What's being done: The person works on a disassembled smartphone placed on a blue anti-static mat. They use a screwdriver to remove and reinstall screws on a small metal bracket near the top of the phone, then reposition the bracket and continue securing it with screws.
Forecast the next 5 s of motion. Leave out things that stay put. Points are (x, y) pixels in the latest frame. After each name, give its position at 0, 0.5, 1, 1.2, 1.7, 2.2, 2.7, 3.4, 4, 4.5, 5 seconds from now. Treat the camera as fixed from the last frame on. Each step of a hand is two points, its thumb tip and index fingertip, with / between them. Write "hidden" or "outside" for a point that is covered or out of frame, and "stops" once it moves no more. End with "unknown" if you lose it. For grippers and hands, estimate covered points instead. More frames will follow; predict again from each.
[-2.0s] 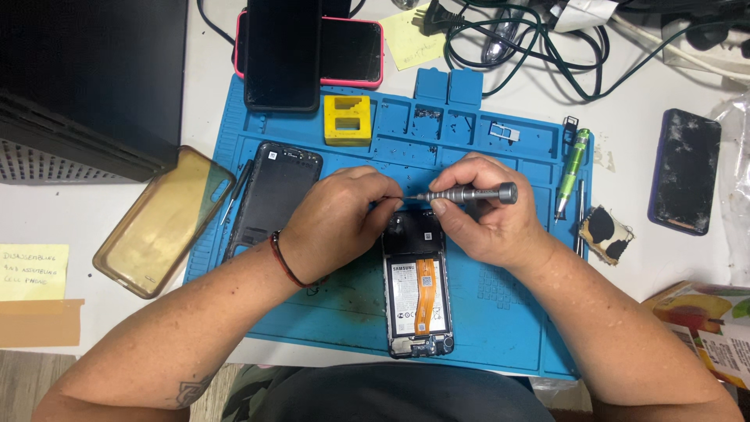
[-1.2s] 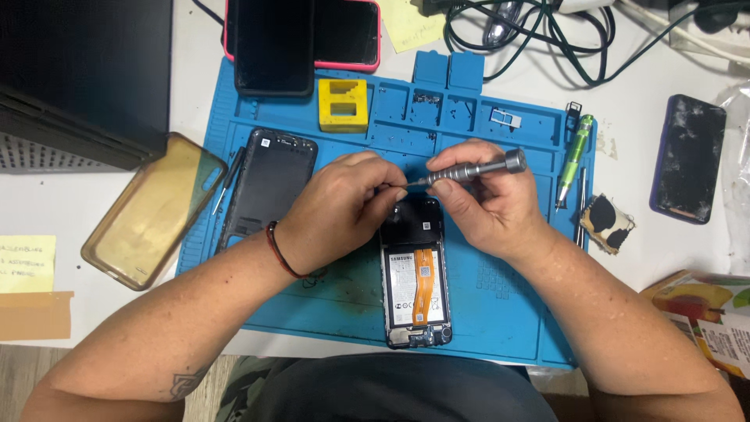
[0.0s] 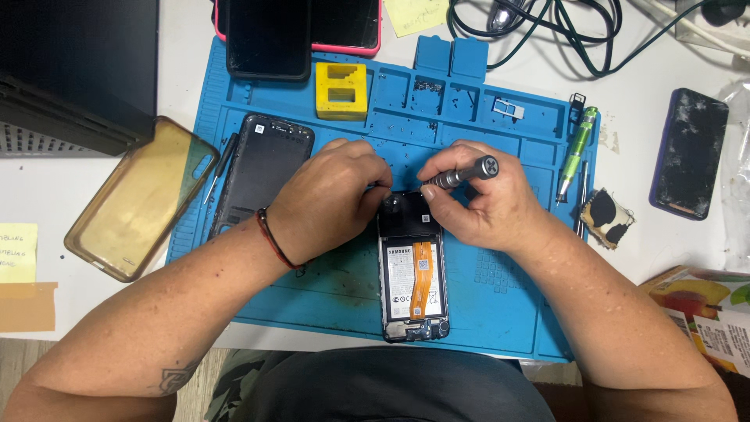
silver precision screwdriver: (459, 176) (446, 177) (445, 174) (446, 179) (432, 170) (437, 172) (442, 173) (470, 130) (466, 144) (472, 144) (498, 138)
left hand: (382, 191)/(383, 187) (394, 175)/(402, 167) (453, 183)/(467, 165) (456, 181)/(457, 187) (447, 178)/(451, 163) (450, 182)/(449, 167) (454, 189)/(478, 156) (415, 124)/(419, 105) (420, 131)/(423, 117) (416, 127)/(419, 112) (404, 157)/(414, 128)
right hand: (424, 185)/(422, 175) (419, 186)/(415, 174) (415, 183)/(435, 186) (409, 205)/(421, 149) (457, 249)/(427, 136) (462, 182)/(452, 127) (421, 192)/(416, 177) (450, 137)/(445, 125) (439, 149)/(438, 136) (446, 148)/(443, 138) (492, 140)/(481, 126)

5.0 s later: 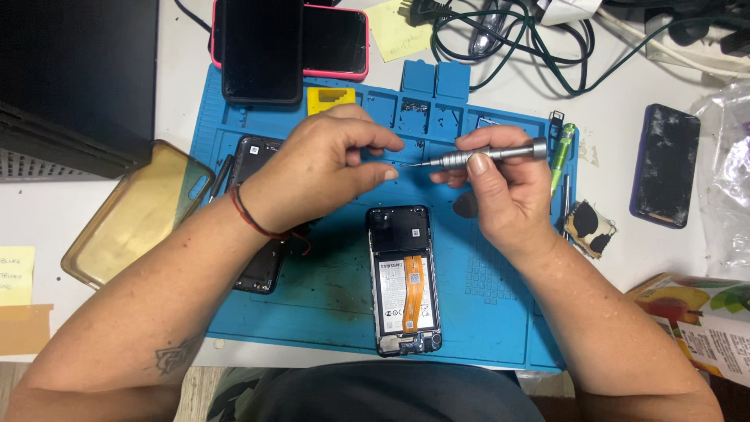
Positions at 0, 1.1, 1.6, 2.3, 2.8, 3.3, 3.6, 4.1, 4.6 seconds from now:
silver precision screwdriver: (480, 156) (481, 156) (487, 154) (483, 162) (445, 187) (423, 202) (418, 205) (417, 219) (417, 235)
left hand: (393, 174)/(402, 147) (394, 168)/(405, 158) (402, 167)/(408, 164) (398, 166)/(404, 170) (382, 149)/(384, 144) (364, 135)/(361, 136) (369, 142)/(366, 143) (366, 167)/(369, 167) (365, 170)/(368, 172)
right hand: (474, 158)/(464, 144) (475, 155)/(461, 147) (486, 154)/(468, 143) (475, 165)/(463, 153) (426, 193)/(420, 179) (404, 208)/(397, 194) (398, 212)/(394, 197) (399, 225)/(394, 207) (396, 236)/(389, 217)

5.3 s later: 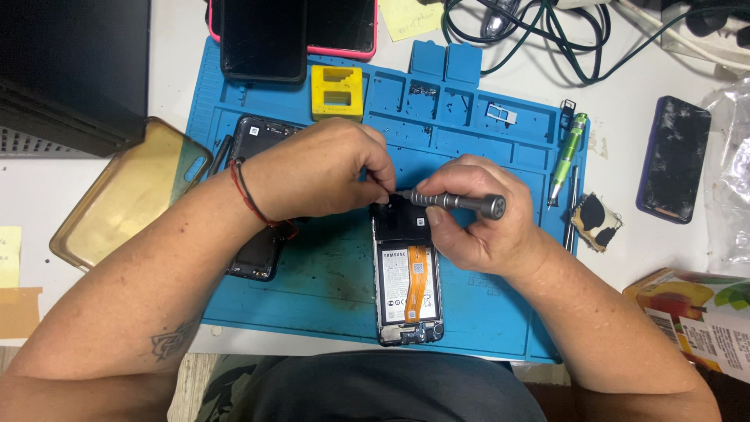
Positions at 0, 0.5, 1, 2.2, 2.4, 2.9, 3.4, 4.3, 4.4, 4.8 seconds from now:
silver precision screwdriver: (452, 202) (436, 198) (422, 202) (404, 184) (415, 179) hidden hidden (448, 124) stops
left hand: (382, 192)/(388, 193) (374, 165)/(383, 166) (379, 163)/(384, 162) (416, 180)/(424, 167) (419, 184)/(425, 168) (426, 196)/(429, 194) (426, 191)/(431, 185) (394, 104)/(404, 88) (398, 106)/(405, 90) (404, 117)/(410, 104)
right hand: (428, 203)/(423, 189) (413, 200)/(407, 189) (402, 205)/(393, 191) (405, 258)/(377, 184) (446, 177)/(449, 193) (431, 193)/(416, 139) (390, 211)/(387, 198) (436, 130)/(438, 113) stops

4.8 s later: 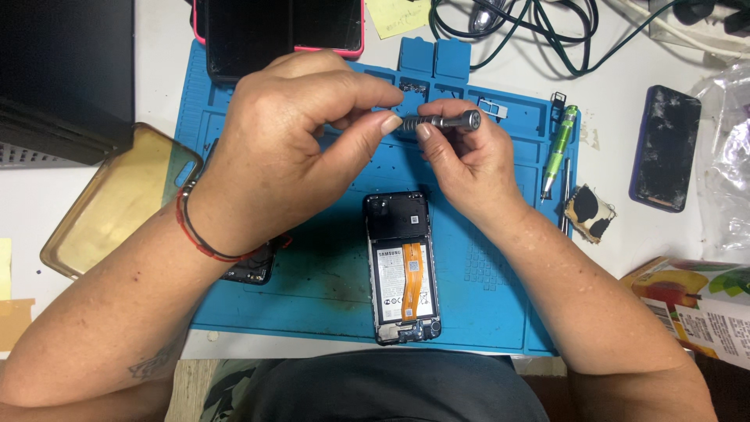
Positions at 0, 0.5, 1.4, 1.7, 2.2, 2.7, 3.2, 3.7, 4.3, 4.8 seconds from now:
silver precision screwdriver: (438, 122) (463, 149) (469, 158) (471, 158) (444, 191) (421, 227) (419, 231) (420, 233) (415, 230) (433, 214)
left hand: (391, 115)/(396, 102) (379, 170)/(378, 134) (383, 161)/(383, 161) (383, 165)/(386, 163) (381, 146)/(380, 147) (362, 146)/(355, 151) (363, 150)/(357, 153) (369, 156)/(360, 161) (372, 165)/(371, 171) (372, 197)/(375, 203)
right hand: (422, 129)/(424, 113) (453, 154)/(451, 134) (455, 164)/(456, 146) (455, 164)/(451, 145) (426, 199)/(421, 185) (402, 238)/(397, 224) (399, 241)/(394, 227) (399, 243)/(392, 231) (393, 240)/(390, 228) (408, 225)/(407, 210)

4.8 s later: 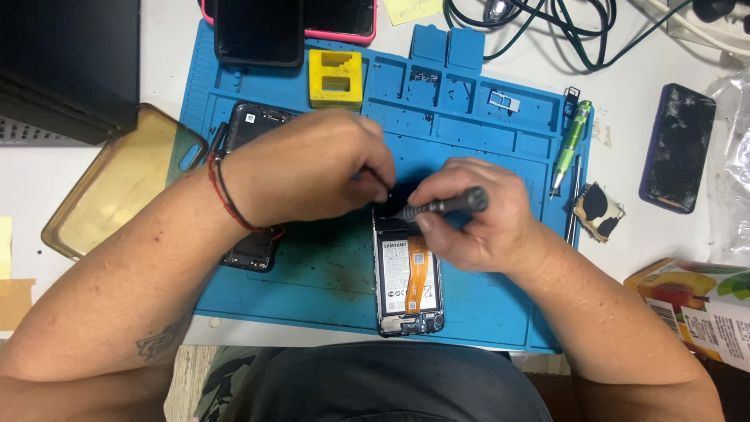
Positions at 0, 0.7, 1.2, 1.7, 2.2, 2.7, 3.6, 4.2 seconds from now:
silver precision screwdriver: (443, 205) (462, 193) (470, 191) (466, 185) (475, 185) (471, 173) (423, 216) (415, 227)
left hand: (380, 187)/(383, 193) (384, 205)/(386, 210) (389, 207)/(396, 205) (389, 197)/(395, 201) (392, 197)/(393, 200) (392, 198)/(395, 201) (373, 160)/(367, 168) (379, 169)/(369, 180)
right hand: (417, 215)/(416, 201) (442, 202)/(441, 179) (451, 198)/(449, 176) (441, 187)/(437, 172) (451, 185)/(446, 173) (448, 180)/(442, 161) (400, 228)/(395, 210) (392, 235)/(390, 216)

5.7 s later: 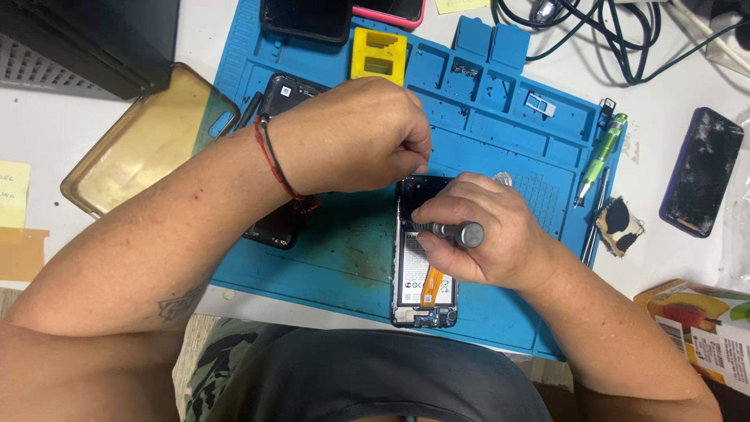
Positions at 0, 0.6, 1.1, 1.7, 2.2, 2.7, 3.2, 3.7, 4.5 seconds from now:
silver precision screwdriver: (448, 230) (451, 218) (450, 222) (439, 200) (458, 210) (452, 218) stops
left hand: (415, 159)/(412, 170) (450, 218)/(465, 211) (462, 236)/(445, 241) (444, 212)/(432, 218) (449, 216)/(433, 219) (444, 219)/(434, 224) (447, 225)/(427, 227) (441, 232)/(440, 235) (456, 235)/(451, 243)
right hand: (419, 237)/(421, 216) (410, 228)/(428, 204) (408, 241)/(425, 212) (468, 295)/(414, 215) (492, 219)/(469, 166) (432, 232)/(428, 224) (434, 233)/(423, 219) (413, 225)/(424, 204) (417, 235)/(419, 220)

